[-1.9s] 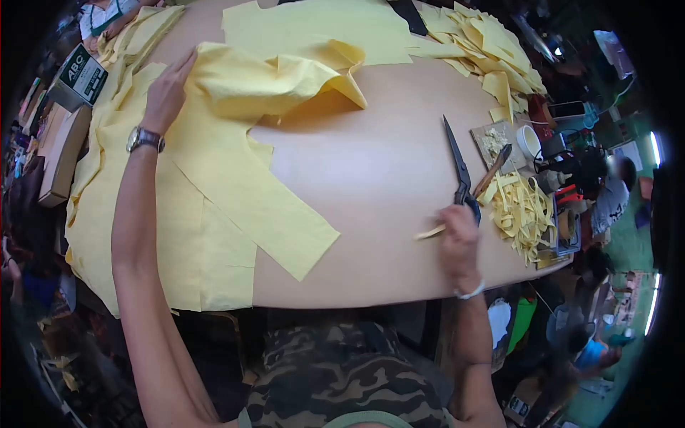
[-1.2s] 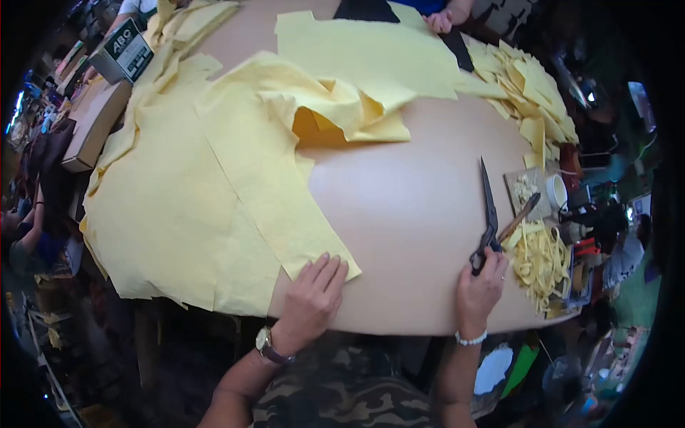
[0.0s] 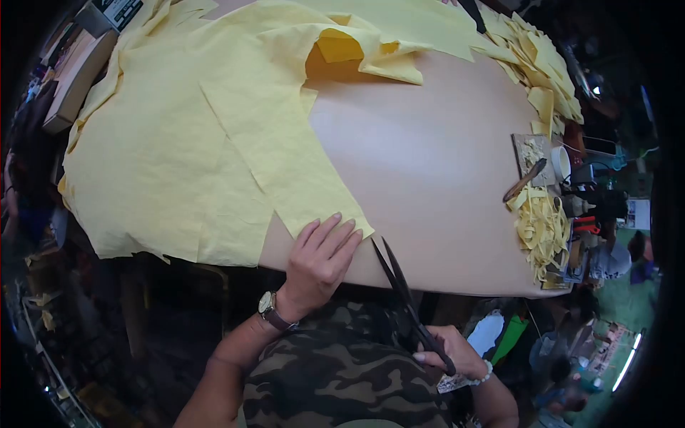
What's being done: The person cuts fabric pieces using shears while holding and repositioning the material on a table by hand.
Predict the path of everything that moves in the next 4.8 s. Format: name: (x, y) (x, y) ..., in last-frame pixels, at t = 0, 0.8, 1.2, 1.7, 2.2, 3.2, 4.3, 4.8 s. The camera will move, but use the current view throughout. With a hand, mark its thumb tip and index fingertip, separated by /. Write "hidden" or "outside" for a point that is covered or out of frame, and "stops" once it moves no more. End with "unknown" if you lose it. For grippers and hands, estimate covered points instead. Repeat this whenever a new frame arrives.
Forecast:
large black shears: (408, 304) (395, 279) (398, 280) (398, 279) (389, 262) (385, 257) (382, 258) (385, 263)
large yellow fabric piece: (273, 102) (275, 110) (273, 112) (274, 111) (270, 111) (270, 116) (268, 126) (268, 132)
left hand: (346, 250)/(358, 232) (348, 254)/(360, 237) (351, 254)/(360, 237) (350, 252)/(360, 237) (349, 255)/(360, 240) (338, 257)/(355, 229) (340, 270)/(357, 243) (344, 273)/(358, 248)
right hand: (412, 355)/(424, 354) (395, 333)/(410, 320) (402, 333)/(419, 325) (404, 334)/(424, 331) (400, 322)/(416, 316) (398, 320)/(415, 312) (394, 319)/(411, 310) (395, 318)/(417, 317)

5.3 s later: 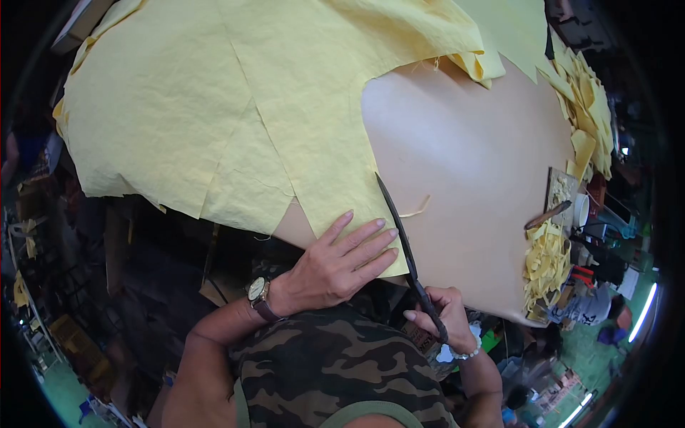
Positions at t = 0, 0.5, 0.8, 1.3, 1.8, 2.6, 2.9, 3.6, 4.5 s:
large black shears: (410, 260) (410, 261) (410, 259) (409, 262) (406, 258) (402, 251) (401, 251) (396, 242) (392, 243)
large yellow fabric piece: (319, 88) (318, 93) (317, 93) (319, 96) (315, 98) (314, 99) (311, 98) (307, 98) (307, 103)
left hand: (369, 269)/(392, 252) (369, 274)/(390, 258) (367, 277)/(391, 261) (368, 279)/(390, 263) (366, 285)/(390, 268) (366, 290)/(390, 277) (366, 293)/(386, 278) (362, 299)/(387, 286) (342, 279)/(351, 226)
right hand: (406, 314)/(422, 319) (409, 317)/(424, 318) (409, 315)/(424, 317) (409, 315)/(426, 320) (407, 313)/(424, 317) (404, 309)/(419, 312) (403, 309)/(418, 313) (400, 301)/(415, 307) (391, 302)/(405, 310)

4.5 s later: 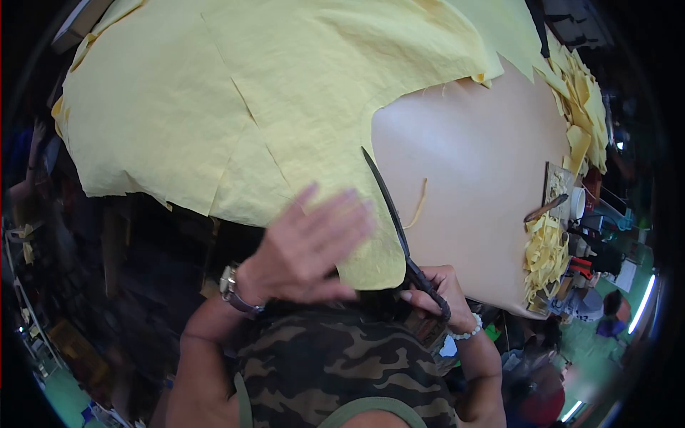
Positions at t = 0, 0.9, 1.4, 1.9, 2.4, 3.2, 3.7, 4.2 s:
large black shears: (401, 235) (403, 260) (398, 264) (397, 268) (399, 269) (415, 289) (420, 258) (418, 249)
large yellow fabric piece: (323, 98) (326, 90) (326, 94) (327, 99) (327, 103) (357, 101) (381, 122) (375, 121)
left hand: (359, 270)/(368, 217) (343, 188)/(322, 119) unknown
right hand: (402, 293)/(415, 301) (392, 288)/(408, 298) (389, 294)/(402, 303) (383, 292)/(395, 303) (381, 286)/(386, 297) (401, 306)/(413, 315) (430, 321)/(430, 321) (428, 310)/(424, 309)

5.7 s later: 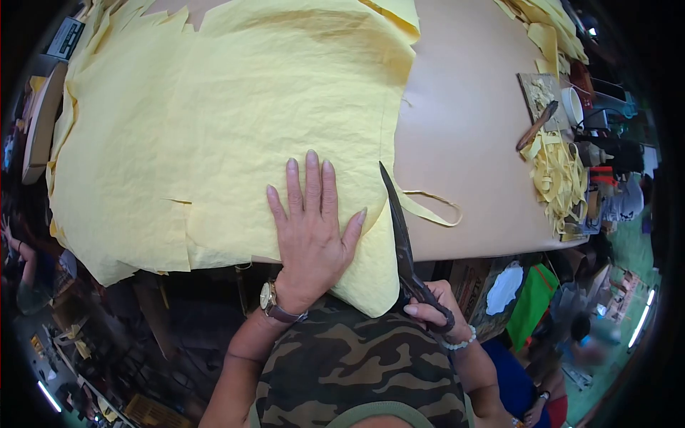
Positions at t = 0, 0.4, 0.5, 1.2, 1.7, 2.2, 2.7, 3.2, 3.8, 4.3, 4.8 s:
large black shears: (404, 251) (412, 251) (412, 251) (411, 248) (410, 235) (408, 228) (407, 226) (406, 233) (420, 236) (419, 229) (417, 231)
large yellow fabric piece: (294, 131) (303, 137) (303, 136) (302, 136) (302, 140) (303, 140) (301, 142) (301, 143) (316, 143) (316, 147) (314, 152)
left hand: (355, 213)/(325, 163) (372, 224)/(369, 178) unknown
right hand: (406, 307)/(418, 314) (409, 309)/(420, 317) (409, 309)/(419, 317) (406, 310)/(415, 316) (401, 302)/(400, 306) (394, 293)/(390, 292) (394, 294)/(390, 295) (390, 300)/(388, 297) (416, 290)/(407, 292) (409, 286)/(405, 288) (403, 287)/(401, 292)

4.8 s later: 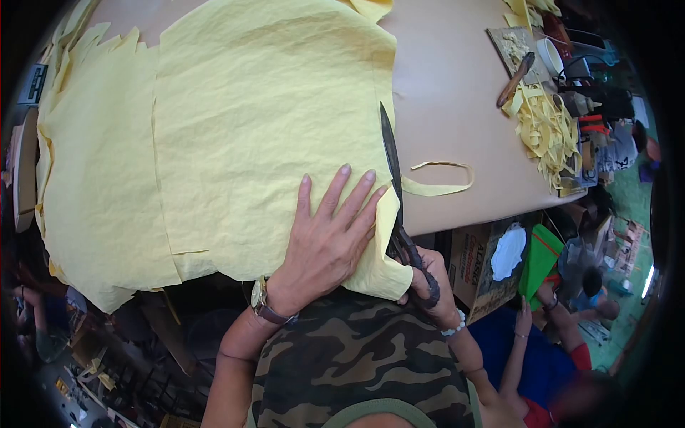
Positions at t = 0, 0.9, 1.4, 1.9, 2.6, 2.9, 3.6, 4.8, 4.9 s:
large black shears: (399, 205) (402, 216) (402, 221) (402, 223) (400, 217) (396, 209) (393, 199) (389, 194) (388, 191)
large yellow fabric piece: (276, 141) (276, 147) (277, 150) (275, 147) (274, 144) (273, 138) (272, 125) stops
right hand: (393, 268)/(393, 272) (390, 278)/(395, 281) (389, 282)/(396, 285) (389, 283)/(396, 287) (389, 277)/(394, 282) (388, 267)/(390, 272) (386, 257)/(382, 261) (388, 248)/(388, 260) (386, 245)/(388, 257)

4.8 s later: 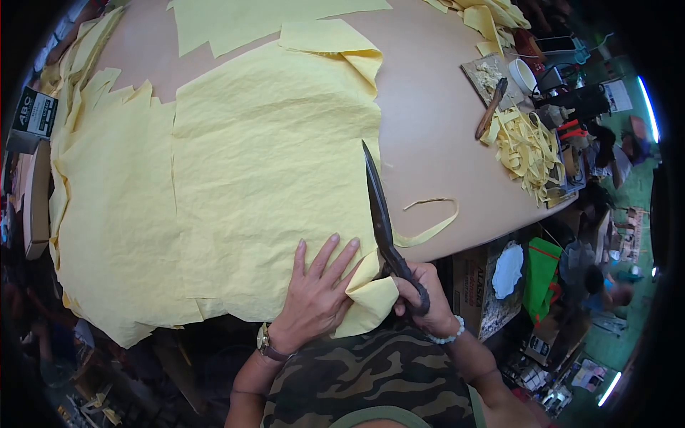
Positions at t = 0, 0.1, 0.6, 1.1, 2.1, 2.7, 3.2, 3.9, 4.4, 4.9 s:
large black shears: (384, 233) (382, 230) (380, 228) (380, 221) (381, 203) (382, 207) (382, 209) (385, 213) (401, 244) (403, 247)
large yellow fabric piece: (278, 182) (277, 181) (276, 181) (276, 181) (279, 181) (279, 181) (278, 181) (283, 182) (292, 210) (308, 199)
right hand: (387, 278)/(389, 289) (384, 276)/(388, 286) (381, 270)/(385, 281) (378, 266)/(382, 275) (393, 239)/(386, 258) (385, 244)/(387, 262) (384, 247)/(387, 264) (389, 242)/(392, 261) (417, 286)/(432, 291) (417, 286)/(432, 291)

